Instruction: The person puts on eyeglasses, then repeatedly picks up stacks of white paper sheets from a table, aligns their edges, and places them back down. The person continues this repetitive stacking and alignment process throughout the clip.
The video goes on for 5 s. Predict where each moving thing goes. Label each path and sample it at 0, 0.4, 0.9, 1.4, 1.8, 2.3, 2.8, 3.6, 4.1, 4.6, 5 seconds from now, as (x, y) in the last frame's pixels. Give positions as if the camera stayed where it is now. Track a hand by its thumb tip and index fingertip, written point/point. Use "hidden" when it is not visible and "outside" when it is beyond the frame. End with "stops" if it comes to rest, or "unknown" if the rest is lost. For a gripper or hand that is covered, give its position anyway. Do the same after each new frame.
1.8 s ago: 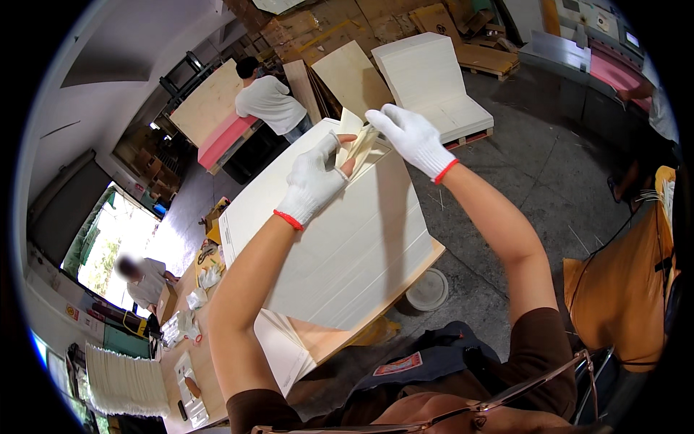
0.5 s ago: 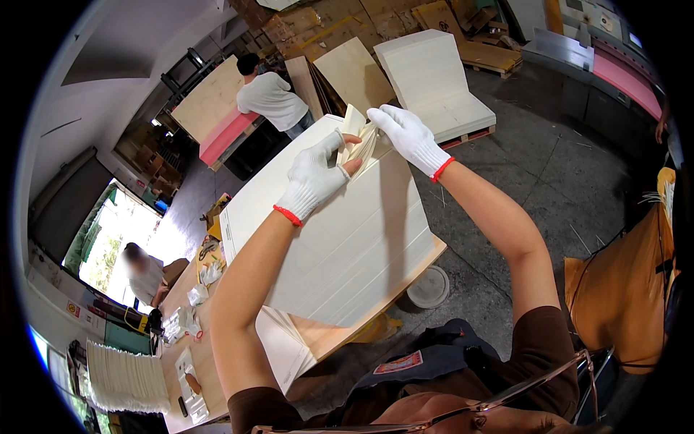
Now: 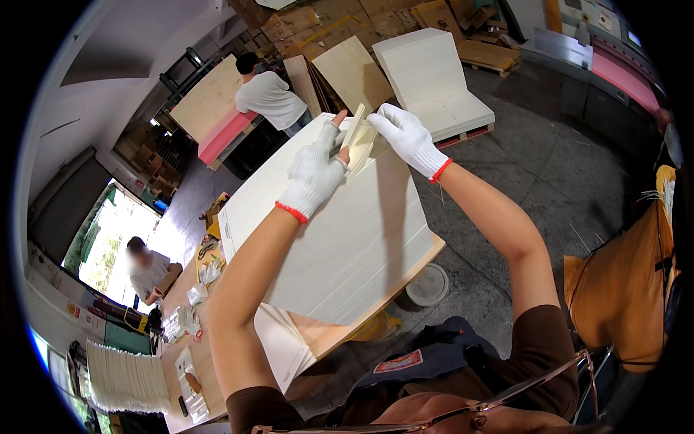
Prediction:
left hand: (340, 153)/(340, 121) (356, 156)/(350, 134) (340, 145)/(348, 128) (344, 149)/(350, 141) (358, 156)/(350, 140) (355, 151)/(355, 139) (348, 147)/(354, 134) (358, 165)/(366, 138) (352, 153)/(347, 140) (357, 163)/(353, 146) (354, 154)/(352, 136)
right hand: (370, 116)/(383, 131) (370, 111)/(372, 130) (374, 144)/(401, 136) (358, 113)/(369, 120) (368, 108)/(369, 125) (371, 111)/(374, 127) (368, 111)/(377, 129) (388, 112)/(397, 124) (376, 141)/(396, 137) (371, 114)/(378, 135) (371, 113)/(378, 136)

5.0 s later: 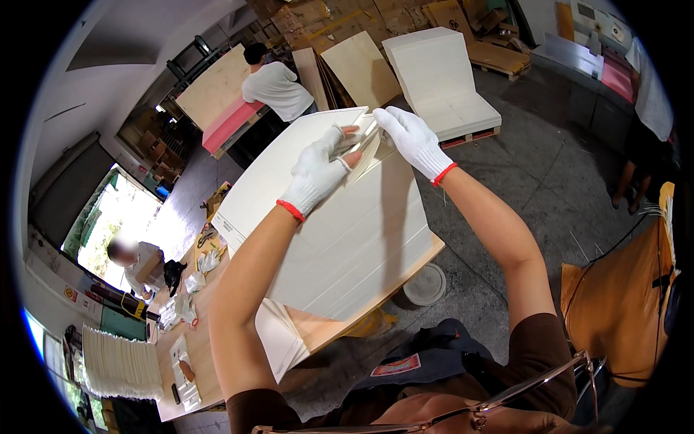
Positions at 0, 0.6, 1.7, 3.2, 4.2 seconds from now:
batch of white paper sheets: (278, 170) (279, 169) (280, 169) (283, 166) (295, 186)
left hand: (359, 150)/(358, 132) (361, 155)/(363, 141) (351, 151)/(365, 145) (367, 164)/(366, 144) (326, 281)/(341, 264)
right hand: (379, 110)/(385, 133) (379, 111)/(387, 131) (380, 136)/(387, 131) (383, 119)/(399, 137) (348, 156)/(349, 162)

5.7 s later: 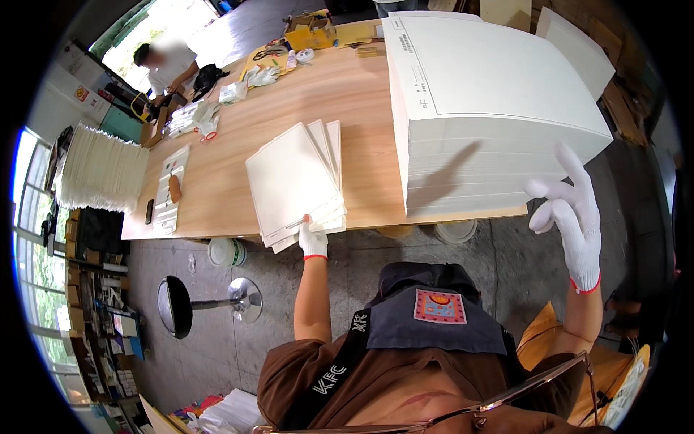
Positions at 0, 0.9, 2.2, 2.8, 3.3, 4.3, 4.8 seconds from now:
batch of white paper sheets: (295, 182) (292, 183) (405, 212) stops
batch of white paper sheets: (488, 71) (488, 71) (488, 71) (470, 48) (460, 47) stops
left hand: (304, 215)/(305, 212) (302, 214)/(302, 210) (281, 176)/(263, 155) (548, 89)/(549, 80) (555, 87)/(569, 82) (565, 98)/(572, 88) (571, 97)/(575, 84)
right hand: (557, 202)/(556, 151) (552, 205)/(550, 168) (588, 205)/(579, 185) (585, 109)/(587, 128) (596, 74)/(577, 86) (606, 89)/(588, 94) (605, 88)/(587, 96)

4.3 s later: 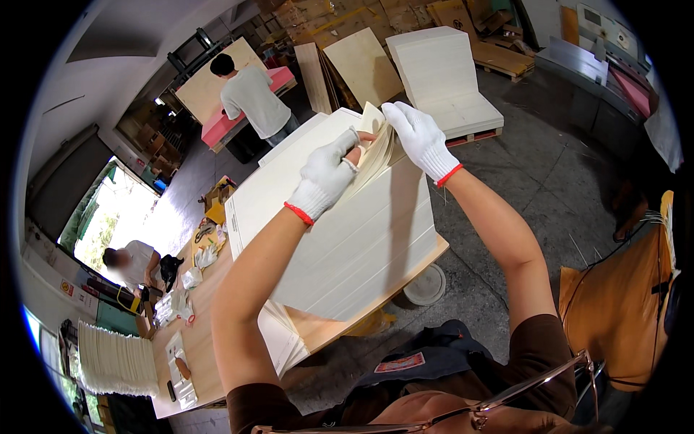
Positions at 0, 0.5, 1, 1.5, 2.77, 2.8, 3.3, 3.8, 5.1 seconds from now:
right hand: (387, 105)/(390, 122) (386, 107)/(392, 124) (388, 108)/(391, 121) (387, 109)/(395, 124) (383, 128)/(402, 126) (380, 125)/(399, 124) (390, 111)/(394, 130) (391, 113)/(395, 129) (403, 145)/(419, 143)

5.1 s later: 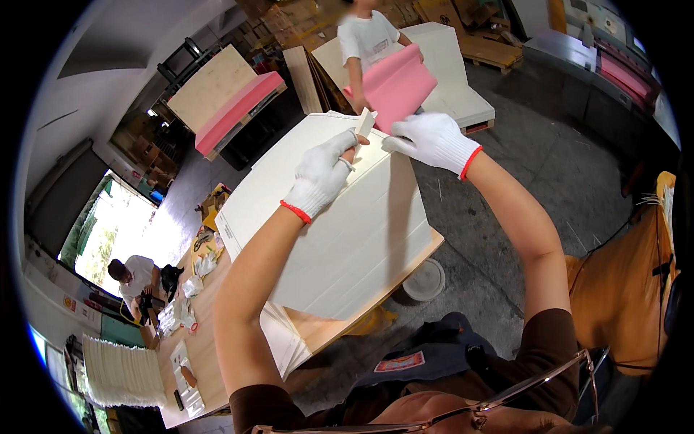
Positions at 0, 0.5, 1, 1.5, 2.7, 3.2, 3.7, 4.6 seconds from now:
left hand: (349, 152)/(362, 142) (363, 157)/(365, 145) (363, 168)/(368, 145) (356, 159)/(356, 141) (361, 156)/(361, 138) (367, 160)/(364, 145) (361, 163)/(369, 146) (369, 166)/(370, 151)
right hand: (391, 142)/(407, 139) (380, 115)/(389, 136) (382, 116)/(391, 133) (384, 147)/(405, 144) (379, 114)/(388, 134) unknown

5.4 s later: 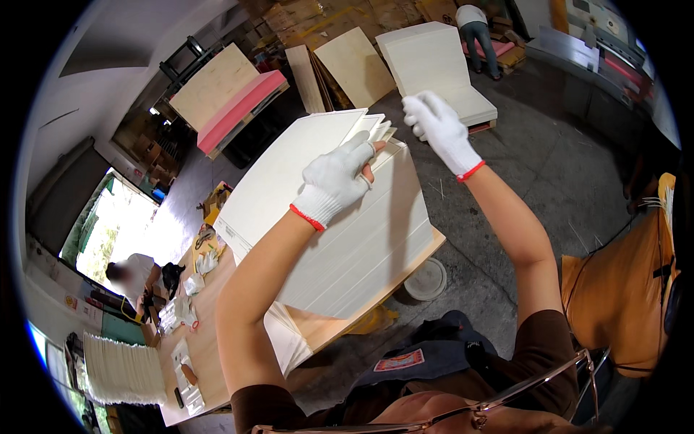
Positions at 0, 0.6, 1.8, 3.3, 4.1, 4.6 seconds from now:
batch of white paper sheets: (284, 174) (289, 189) (201, 311) (282, 342) stops
batch of white paper sheets: hidden hidden (331, 168) (331, 168) (288, 185) (287, 185)
left hand: (366, 167)/(379, 144) (375, 286)/(382, 267) (253, 379)/(243, 368) (288, 210)/(293, 189) (350, 161)/(358, 139) (367, 164)/(361, 138)
right hand: (408, 99)/(406, 110) (337, 159)/(336, 168) (259, 349)/(261, 331) (402, 163)/(394, 167) (368, 111)/(381, 132) (380, 112)/(386, 131)

